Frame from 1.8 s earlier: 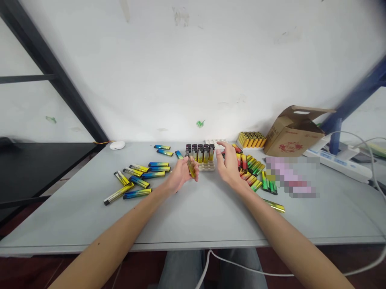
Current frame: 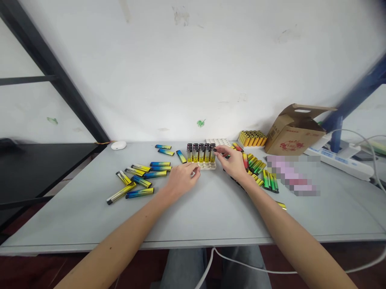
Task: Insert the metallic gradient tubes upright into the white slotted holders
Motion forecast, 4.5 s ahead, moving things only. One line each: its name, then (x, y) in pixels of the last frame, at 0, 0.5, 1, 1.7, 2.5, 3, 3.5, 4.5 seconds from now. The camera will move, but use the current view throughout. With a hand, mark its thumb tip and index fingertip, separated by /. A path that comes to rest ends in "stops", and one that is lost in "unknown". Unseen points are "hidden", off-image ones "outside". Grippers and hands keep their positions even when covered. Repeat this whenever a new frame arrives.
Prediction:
silver-yellow gradient tube: (141, 167) (141, 167) (147, 159) (157, 156) (195, 162) (215, 157) (216, 158) (217, 162)
left hand: (197, 169)/(198, 172) (174, 162)/(166, 156) (166, 155)/(162, 150) (155, 157)/(158, 154) (199, 163)/(194, 148) (191, 161)/(194, 154) (188, 159)/(190, 150) (187, 158)/(191, 160)
right hand: (217, 153)/(214, 150) (218, 154)/(214, 148) (217, 155)/(213, 147) (216, 156)/(214, 147) (202, 169)/(195, 162) (211, 162)/(208, 158) (219, 144)/(211, 156) (216, 153)/(219, 166)

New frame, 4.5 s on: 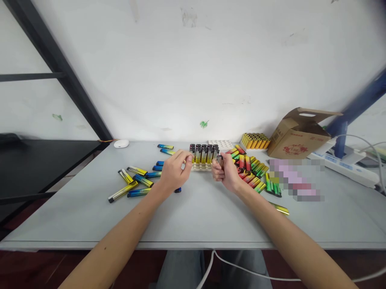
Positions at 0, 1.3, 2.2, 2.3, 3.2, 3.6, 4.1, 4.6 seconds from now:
silver-yellow gradient tube: (220, 164) (219, 163) (206, 158) (204, 156) (193, 158) stops
silver-yellow gradient tube: (138, 170) (138, 170) (138, 170) (138, 170) (138, 170) (138, 170) (143, 162) (148, 156)
left hand: (190, 158)/(194, 160) (185, 155)/(186, 157) (188, 167)/(190, 170) (189, 167)/(190, 170) (187, 167)/(189, 165) (173, 158)/(164, 155) (164, 155)/(164, 151) (156, 157)/(149, 158)
right hand: (219, 154)/(221, 167) (217, 155)/(218, 167) (210, 157)/(207, 154) (208, 158)/(206, 152) (199, 161)/(193, 152) (204, 162)/(202, 149) stops

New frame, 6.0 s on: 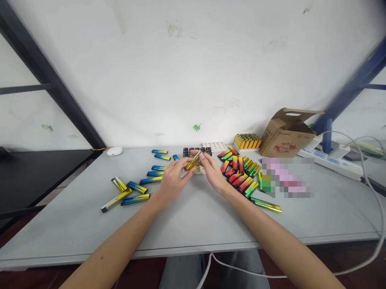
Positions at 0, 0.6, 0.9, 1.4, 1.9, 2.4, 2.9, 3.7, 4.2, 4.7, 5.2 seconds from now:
silver-yellow gradient tube: (193, 161) (212, 156) (213, 157) (208, 160) (211, 162) (211, 162) (209, 163) (197, 165) (193, 163) stops
left hand: (193, 168)/(191, 160) (195, 172)/(196, 173) (194, 173)/(196, 175) (194, 172)/(198, 170) (193, 172)/(192, 179) (196, 174)/(190, 183) (196, 175)/(191, 184) (176, 159)/(180, 167) (176, 159)/(176, 167) (177, 162)/(177, 164) (177, 166)/(169, 160)
right hand: (199, 154)/(190, 155) (204, 152)/(206, 151) (207, 149)/(210, 157) (208, 148)/(202, 154) (209, 147)/(205, 162) (208, 152)/(209, 162) (206, 153)/(206, 163) (195, 162)/(196, 166) (195, 163)/(194, 160) (194, 166)/(196, 155) (197, 164)/(194, 159)

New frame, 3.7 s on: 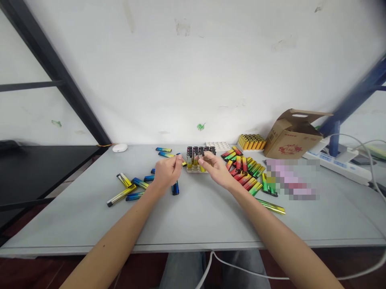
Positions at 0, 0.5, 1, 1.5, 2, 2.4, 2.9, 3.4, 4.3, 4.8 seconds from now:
silver-yellow gradient tube: (202, 163) (197, 162) stops
silver-yellow gradient tube: (124, 180) (124, 180) (124, 180) (124, 180) (126, 176) (129, 175) (159, 159) (156, 161) (204, 161) (218, 160)
left hand: (180, 157)/(183, 165) (180, 157)/(180, 165) (180, 160)/(181, 162) (181, 164)/(172, 158) (162, 160)/(152, 162) (162, 158)/(155, 156) (161, 160)/(162, 151) (157, 161)/(156, 160) (200, 170)/(196, 173) (197, 169)/(197, 175)
right hand: (199, 160)/(200, 164) (198, 162)/(198, 158) (198, 165)/(200, 154) (201, 162)/(198, 157) (200, 166)/(198, 153) (202, 164)/(200, 152) (201, 164)/(200, 156) (202, 163)/(200, 155) (203, 156)/(197, 157) (217, 145)/(217, 163)

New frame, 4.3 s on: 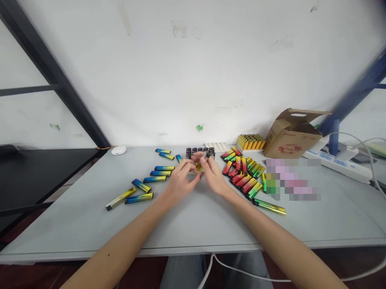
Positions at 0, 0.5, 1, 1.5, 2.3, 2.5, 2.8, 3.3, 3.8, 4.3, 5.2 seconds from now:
silver-yellow gradient tube: (202, 163) (217, 162) (216, 161) (214, 163) (213, 163) (212, 163) (210, 161) (209, 157) (201, 164) stops
left hand: (199, 171)/(195, 174) (196, 171)/(197, 176) (198, 173)/(197, 179) (197, 173)/(196, 180) (198, 174)/(197, 181) (198, 174)/(196, 182) (193, 169)/(191, 176) (182, 161)/(181, 169) (180, 166)/(178, 162) (187, 170)/(187, 167) (122, 198)/(116, 199)
right hand: (202, 158)/(196, 158) (216, 146)/(217, 164) (215, 150)/(217, 163) (213, 149)/(212, 166) (211, 153)/(213, 165) (209, 153)/(211, 165) (214, 149)/(206, 160) (209, 152)/(206, 153) (204, 163)/(199, 160) (206, 162)/(201, 156) (207, 160)/(204, 151)

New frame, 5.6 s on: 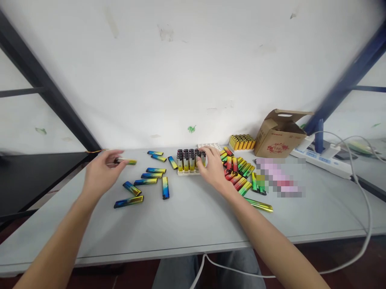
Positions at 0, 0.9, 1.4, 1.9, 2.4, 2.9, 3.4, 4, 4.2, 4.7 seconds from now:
silver-yellow gradient tube: (122, 161) (183, 162) (206, 162) (203, 166) (186, 164) (178, 167) (175, 169) (180, 172) stops
left hand: (128, 160)/(122, 154) (191, 164)/(182, 150) (184, 167)/(189, 168) (186, 169)/(190, 175) (194, 169)/(194, 165) (190, 160)/(192, 164) (184, 156)/(190, 168) (185, 162)/(186, 168) stops
right hand: (200, 159)/(198, 150) (188, 169)/(184, 160) (211, 146)/(204, 162) (206, 151)/(201, 164) (187, 164)/(188, 161) (205, 149)/(203, 152) (205, 149)/(202, 158) (210, 147)/(202, 158) stops

